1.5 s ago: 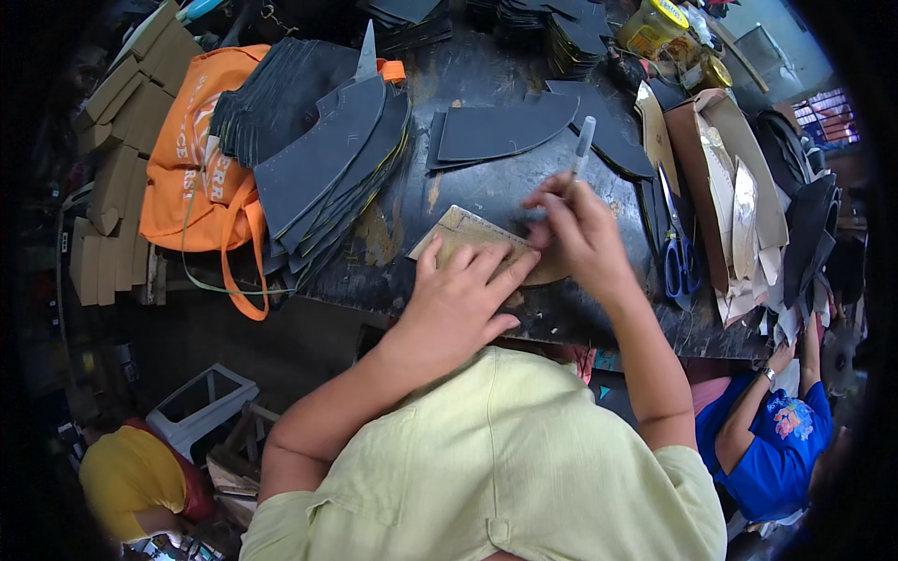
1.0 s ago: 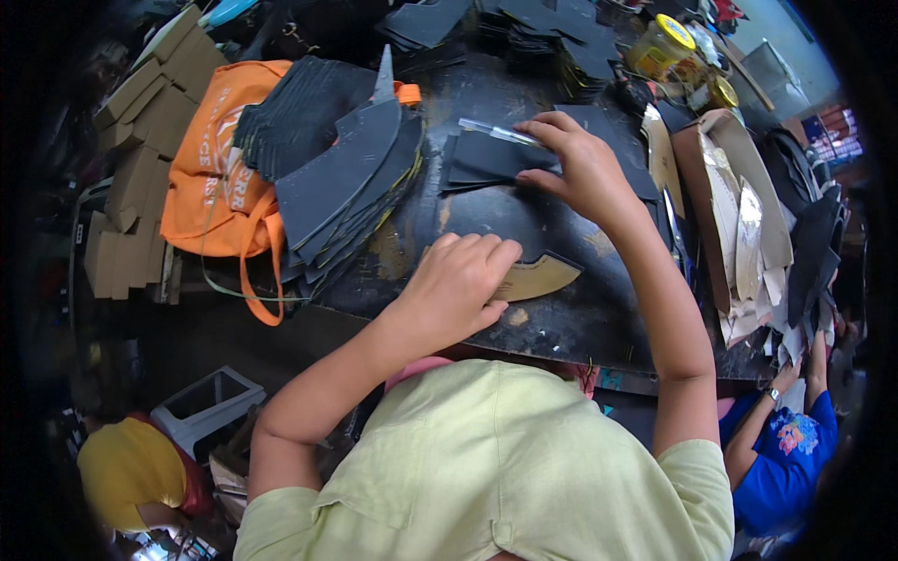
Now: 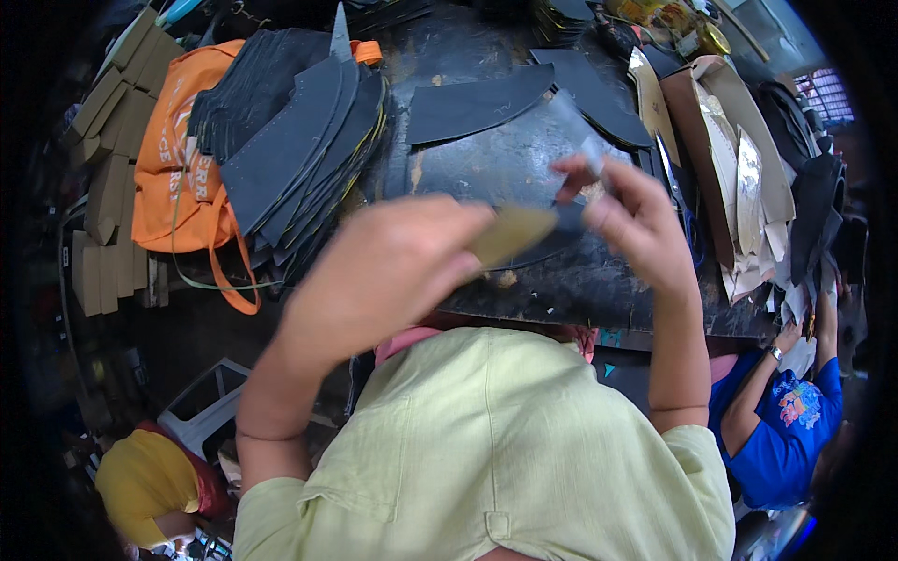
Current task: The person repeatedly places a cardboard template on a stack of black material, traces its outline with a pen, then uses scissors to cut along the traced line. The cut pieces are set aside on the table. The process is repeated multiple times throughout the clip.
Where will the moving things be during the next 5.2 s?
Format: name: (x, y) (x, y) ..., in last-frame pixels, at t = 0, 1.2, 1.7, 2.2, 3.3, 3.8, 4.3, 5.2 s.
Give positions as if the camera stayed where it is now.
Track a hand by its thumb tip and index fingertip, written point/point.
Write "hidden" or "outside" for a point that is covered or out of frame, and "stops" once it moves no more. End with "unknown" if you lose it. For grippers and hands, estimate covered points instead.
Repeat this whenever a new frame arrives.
curved brown cardboard template: (498, 236) (517, 205) (507, 191) (504, 182) (506, 179) (503, 175) (508, 176) (519, 222)
clear ballpoint pen: (589, 151) (598, 199) (572, 192) (571, 193) (573, 193) (571, 192) (568, 192) (552, 186)
curved black material piece: (547, 236) (504, 198) hidden hidden hidden hidden hidden hidden
left hand: (471, 262)/(480, 219) (429, 224)/(420, 163) (435, 219)/(419, 177) (432, 220)/(409, 177) (425, 217)/(402, 184) (420, 217)/(417, 189) (479, 263)/(508, 235) (479, 253)/(512, 231)
right hand: (580, 200)/(564, 190) (585, 235)/(586, 227) (572, 225)/(584, 226) (574, 226)/(585, 226) (573, 228)/(584, 228) (573, 226)/(587, 226) (572, 230)/(584, 225) (559, 218)/(570, 207)

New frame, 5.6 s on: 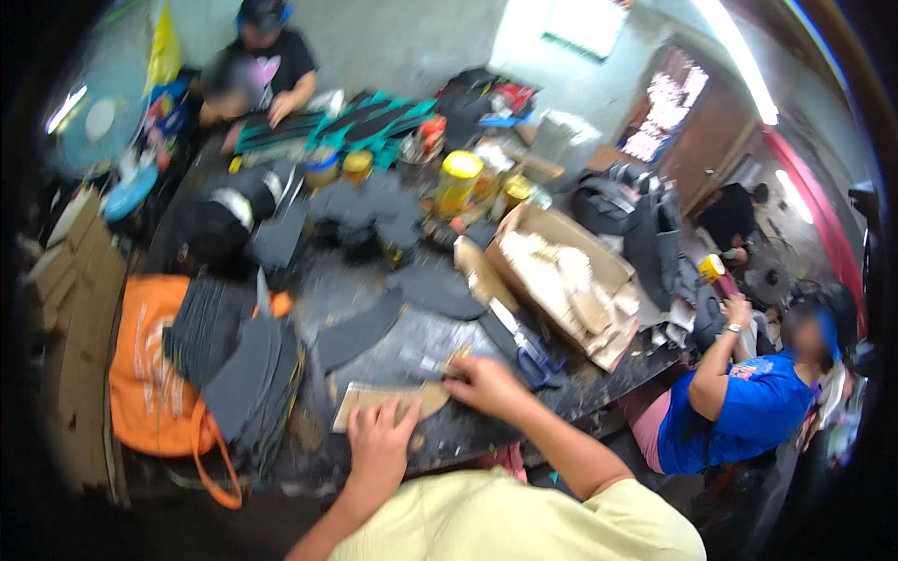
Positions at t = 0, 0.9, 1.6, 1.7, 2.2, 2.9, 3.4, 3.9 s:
clear ballpoint pen: (452, 367) (454, 323) (358, 384) (376, 346) (360, 377) (475, 350) (469, 356) (463, 358)
left hand: (404, 432)/(417, 405) (443, 445)/(429, 405) (441, 444)/(428, 410) (443, 445)/(428, 412) (440, 447)/(427, 413) (432, 448)/(429, 409) stops
right hand: (447, 386)/(451, 374) (428, 345)/(417, 354) (346, 402)/(350, 395) (354, 376)/(360, 371) (345, 398)/(348, 388) (443, 370)/(447, 371) (433, 373)/(439, 372) (430, 379)/(436, 377)

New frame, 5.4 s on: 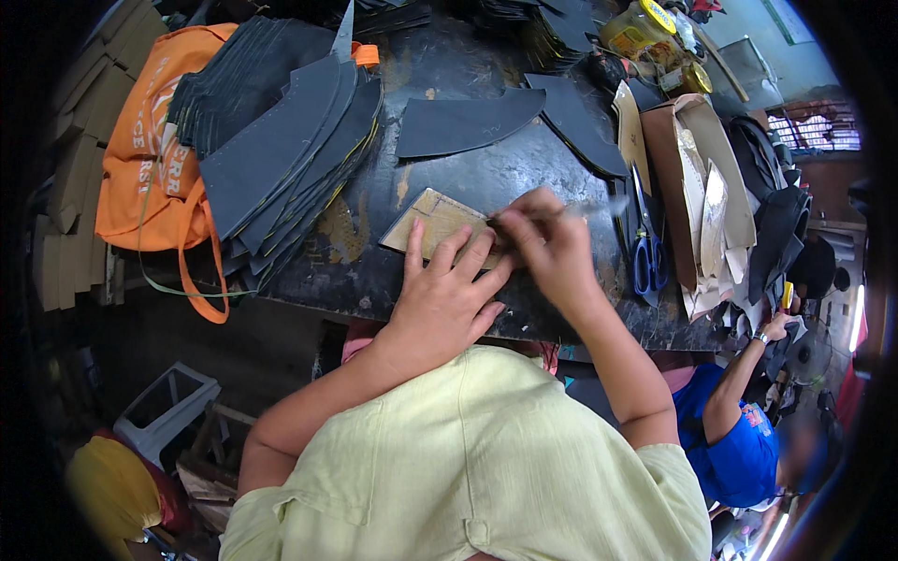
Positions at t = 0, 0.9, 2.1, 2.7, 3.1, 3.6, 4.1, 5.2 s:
curved brown cardboard template: (452, 227) (452, 227) (452, 227) (452, 227) (459, 232) (477, 243) (531, 199) (553, 211)
clear ballpoint pen: (564, 212) (539, 176) (488, 186) (467, 192) (507, 212) (540, 233) (592, 172) (573, 192)
blue-handled scissors: (644, 236) (644, 236) (644, 236) (644, 236) (644, 236) (644, 236) (644, 236) (611, 264)
curved black material piece: hidden hidden hidden hidden hidden (469, 196) (427, 235) (443, 243)
left hand: (494, 308)/(508, 263) (496, 308)/(508, 267) (499, 311)/(507, 272) (501, 311)/(509, 272) (481, 299)/(494, 241) (449, 245)/(446, 203) (431, 208)/(421, 153) (470, 227)/(488, 180)
right hand: (503, 217)/(511, 212) (485, 193)/(492, 190) (458, 191)/(462, 194) (442, 198)/(449, 198) (512, 255)/(523, 206) (521, 277)/(534, 252) (577, 217)/(590, 189) (575, 314)/(580, 287)

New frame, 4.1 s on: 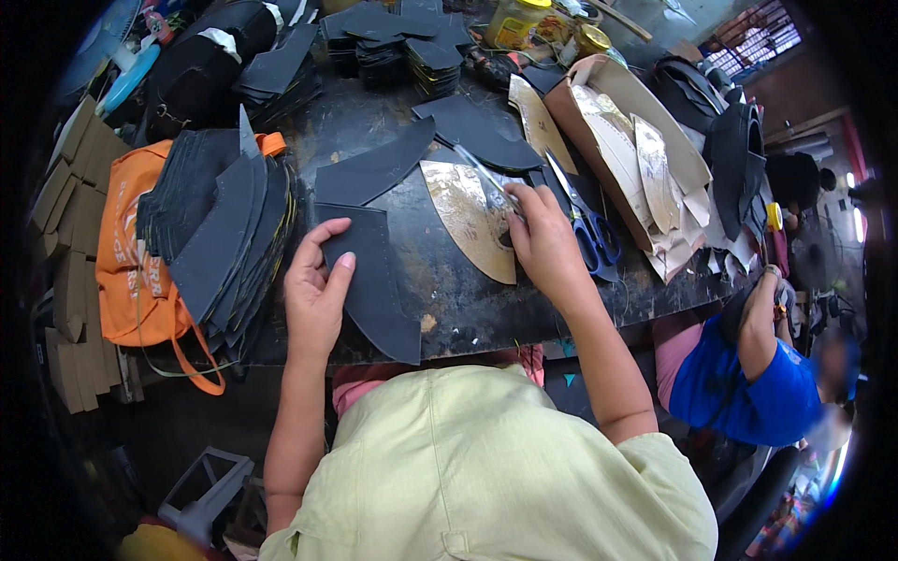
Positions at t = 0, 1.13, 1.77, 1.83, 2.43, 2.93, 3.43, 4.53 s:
clear ballpoint pen: (488, 177) (476, 202) (476, 202) (476, 202) (476, 202) (476, 202) (476, 202) (449, 174)
blue-handled scissors: (582, 216) (536, 256) (476, 278) (476, 277) (481, 278) (491, 279) (518, 266) (586, 227)
curved black material piece: (368, 280) (371, 285) (372, 289) (373, 289) (373, 298) (401, 306) (398, 317) (234, 225)
left hand: (358, 257)/(338, 213) (381, 266)/(384, 221) (385, 266)/(393, 223) (386, 266)/(393, 224) (395, 271)/(402, 230) (417, 281)/(426, 243) (396, 277)/(407, 257) (204, 269)/(176, 242)
right hand: (504, 222)/(509, 191) (515, 315)/(518, 287) (478, 334)/(489, 314) (477, 334)/(491, 315) (481, 330)/(500, 318) (482, 327)/(505, 316) (510, 298)/(533, 290) (480, 204)/(463, 183)

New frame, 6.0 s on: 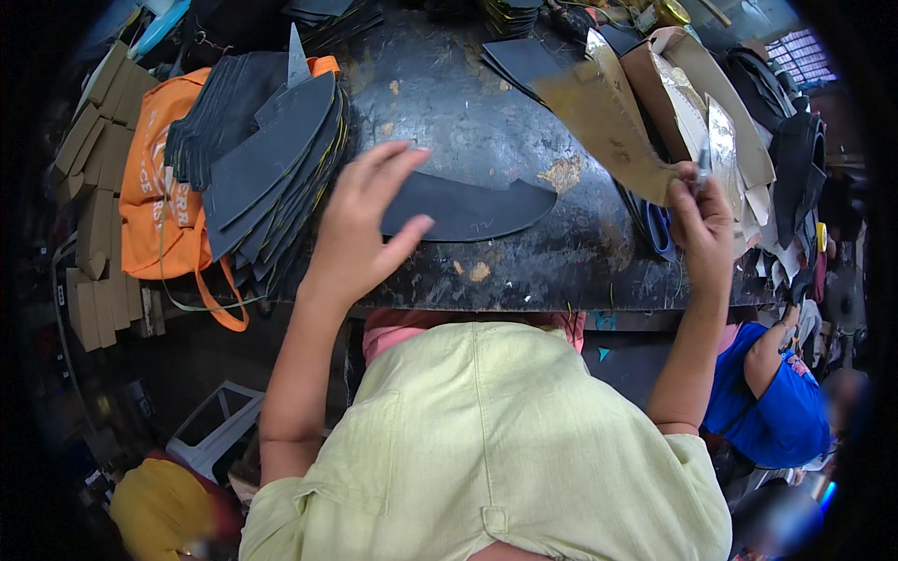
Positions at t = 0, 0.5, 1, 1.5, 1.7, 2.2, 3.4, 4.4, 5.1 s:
curved brown cardboard template: (606, 129) (462, 218) (457, 214) (457, 216) (460, 215) (463, 216) (464, 214) (469, 201) (455, 201)
clear ballpoint pen: (700, 175) (542, 172) (547, 166) (545, 170) (546, 168) (548, 168) (554, 173) (500, 137) (431, 124)
left hand: (413, 216)/(416, 156) (402, 211)/(383, 160) (408, 212)/(383, 165) (407, 216)/(380, 172) (404, 220)/(379, 178) (402, 221)/(379, 181) (406, 218)/(380, 180) (475, 241)/(490, 213) (477, 241)/(491, 214)
right hand: (668, 188)/(667, 174) (526, 199)/(542, 192) (528, 203)/(554, 193) (531, 202)/(552, 186) (532, 201)/(552, 186) (533, 202)/(551, 183) (536, 202)/(552, 185) (499, 138)/(485, 135) (415, 152)/(427, 148)

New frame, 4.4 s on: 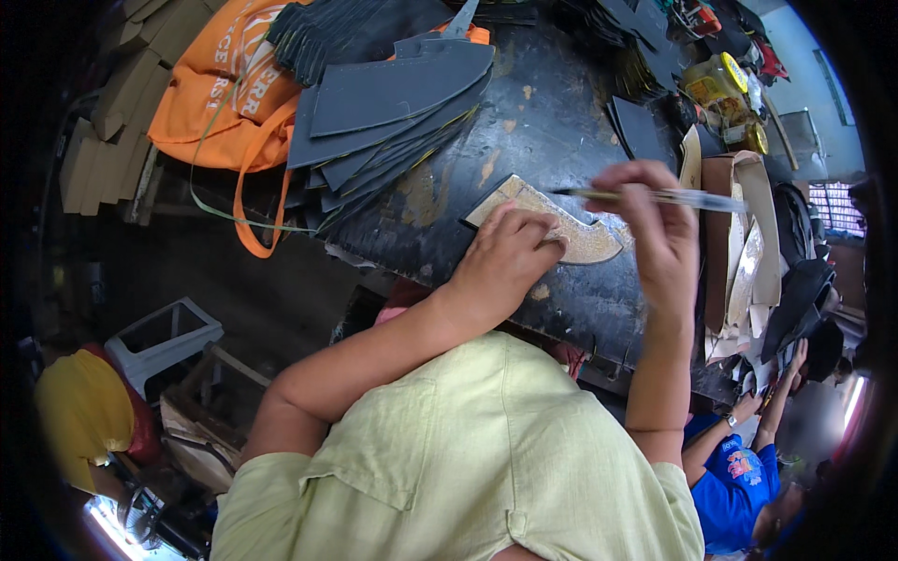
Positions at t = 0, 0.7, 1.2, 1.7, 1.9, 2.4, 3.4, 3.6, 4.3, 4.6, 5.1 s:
clear ballpoint pen: (652, 198) (582, 150) (519, 198) (667, 236) (657, 262) (646, 238) (644, 218) (635, 230) (627, 194) (608, 211) (638, 207)
left hand: (540, 262)/(561, 242) (542, 263)/(560, 243) (532, 258)/(546, 221) (524, 260)/(568, 246) (523, 260)/(566, 246) (528, 266)/(566, 248) (534, 270)/(569, 251) (535, 271)/(570, 251) (545, 275)/(570, 252) stops
right hand: (630, 191)/(614, 181) (535, 161)/(542, 162) (485, 205)/(498, 194) (628, 225)/(629, 222) (621, 249)/(623, 247) (610, 223)/(614, 225) (597, 218)/(600, 222) (591, 219)/(594, 221) (579, 200)/(582, 204) (568, 195)/(572, 196) (601, 201)/(599, 205)

